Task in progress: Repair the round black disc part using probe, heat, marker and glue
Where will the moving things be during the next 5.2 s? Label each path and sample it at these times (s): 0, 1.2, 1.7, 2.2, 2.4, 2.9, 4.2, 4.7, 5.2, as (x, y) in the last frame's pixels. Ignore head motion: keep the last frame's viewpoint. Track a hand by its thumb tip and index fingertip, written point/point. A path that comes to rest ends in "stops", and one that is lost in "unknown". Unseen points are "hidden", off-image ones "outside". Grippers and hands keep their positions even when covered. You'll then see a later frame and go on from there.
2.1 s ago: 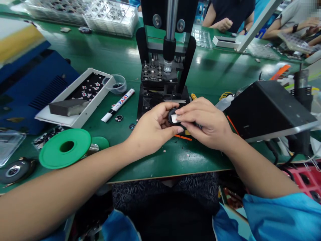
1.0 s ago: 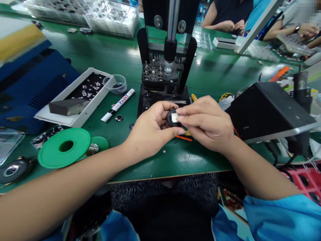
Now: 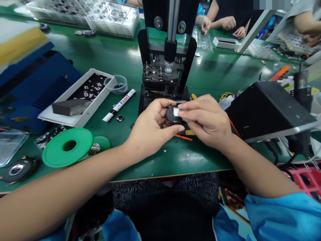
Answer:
round black disc part: (174, 115) (179, 118) (191, 141) (195, 152) (180, 122) (179, 119) (172, 111) (173, 112) (172, 110)
small white block: (177, 112) (193, 94) (195, 93) (191, 97) (191, 99) (190, 99) (195, 94) (193, 96) (183, 128)
left hand: (186, 130)/(176, 107) (186, 132)/(175, 111) (192, 156)/(197, 132) (190, 167)/(204, 142) (186, 136)/(183, 114) (184, 133)/(182, 111) (181, 125)/(174, 100) (182, 125)/(175, 101) (181, 123)/(172, 99)
right hand: (184, 119)/(179, 120) (196, 103)/(191, 103) (198, 100)/(194, 99) (194, 102)/(188, 102) (194, 103)/(189, 101) (193, 104)/(189, 102) (197, 97)/(196, 94) (195, 101)/(193, 96) (178, 130)/(178, 131)

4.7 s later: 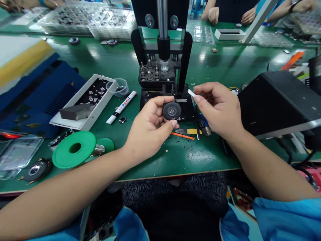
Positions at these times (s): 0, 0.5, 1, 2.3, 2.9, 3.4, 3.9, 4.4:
round black disc part: (172, 111) (170, 109) (170, 109) (171, 109) (172, 116) (174, 118) stops
small white block: (192, 93) (184, 126) (187, 127) stops
thin black probe tool: (197, 120) (197, 120) (197, 120) (207, 95) (204, 101) (223, 86) (209, 99) (207, 100)
left hand: (181, 124)/(174, 100) (180, 122)/(170, 98) (179, 122)/(170, 97) (183, 123)/(169, 101) (187, 126)/(174, 108) (188, 128)/(179, 108) (187, 127)/(180, 109) (187, 127)/(184, 110)
right hand: (195, 98)/(192, 93) (179, 129)/(179, 130) (187, 118)/(187, 119) (199, 104)/(205, 104) (200, 110)/(199, 110) (198, 97)/(202, 97) (186, 108)/(187, 108) (187, 109)/(186, 110)

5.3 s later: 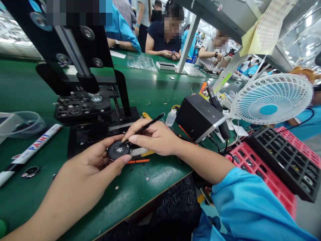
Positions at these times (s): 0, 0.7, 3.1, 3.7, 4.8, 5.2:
right hand: (126, 140)/(126, 142) (125, 141)/(124, 141) (124, 146)/(128, 141) (127, 140)/(128, 142) stops

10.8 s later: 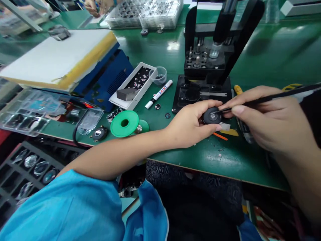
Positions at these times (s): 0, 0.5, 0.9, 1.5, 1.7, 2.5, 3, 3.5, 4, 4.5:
round black disc part: (213, 116) (209, 117) (208, 116) (208, 116) (208, 117) (209, 117) (209, 115) (209, 114) (208, 113) (208, 111)
thin black probe tool: (268, 98) (263, 96) (263, 96) (264, 95) (263, 96) (261, 101) (268, 100) (273, 110) (267, 110) (266, 111)
left hand: (220, 129)/(222, 106) (222, 128)/(220, 106) (222, 127)/(219, 106) (220, 127)/(218, 106) (218, 128)/(218, 106) (223, 128)/(221, 106) (224, 125)/(220, 104) (223, 123)/(220, 103) (219, 122)/(216, 103) (222, 123)/(216, 102)
right hand: (226, 106)/(227, 108) (226, 107)/(226, 108) (228, 107)/(227, 108) (229, 107)/(227, 108) (229, 108)/(227, 109) (227, 112)/(226, 113) (229, 109)/(225, 110) (229, 112)/(225, 113) (225, 114)/(221, 114) (226, 112)/(221, 113)

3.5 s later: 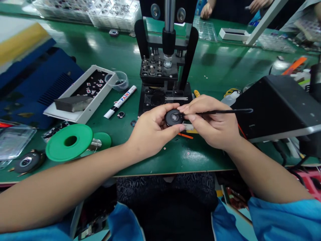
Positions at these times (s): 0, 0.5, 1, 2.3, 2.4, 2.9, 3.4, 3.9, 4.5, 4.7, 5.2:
left hand: (186, 126)/(183, 108) (184, 125)/(180, 107) (185, 125)/(179, 106) (187, 129)/(179, 104) (186, 128)/(178, 104) (187, 129)/(177, 107) (187, 129)/(177, 107) (184, 129)/(180, 98) (181, 126)/(180, 101) (181, 126)/(179, 102) (183, 127)/(174, 105)

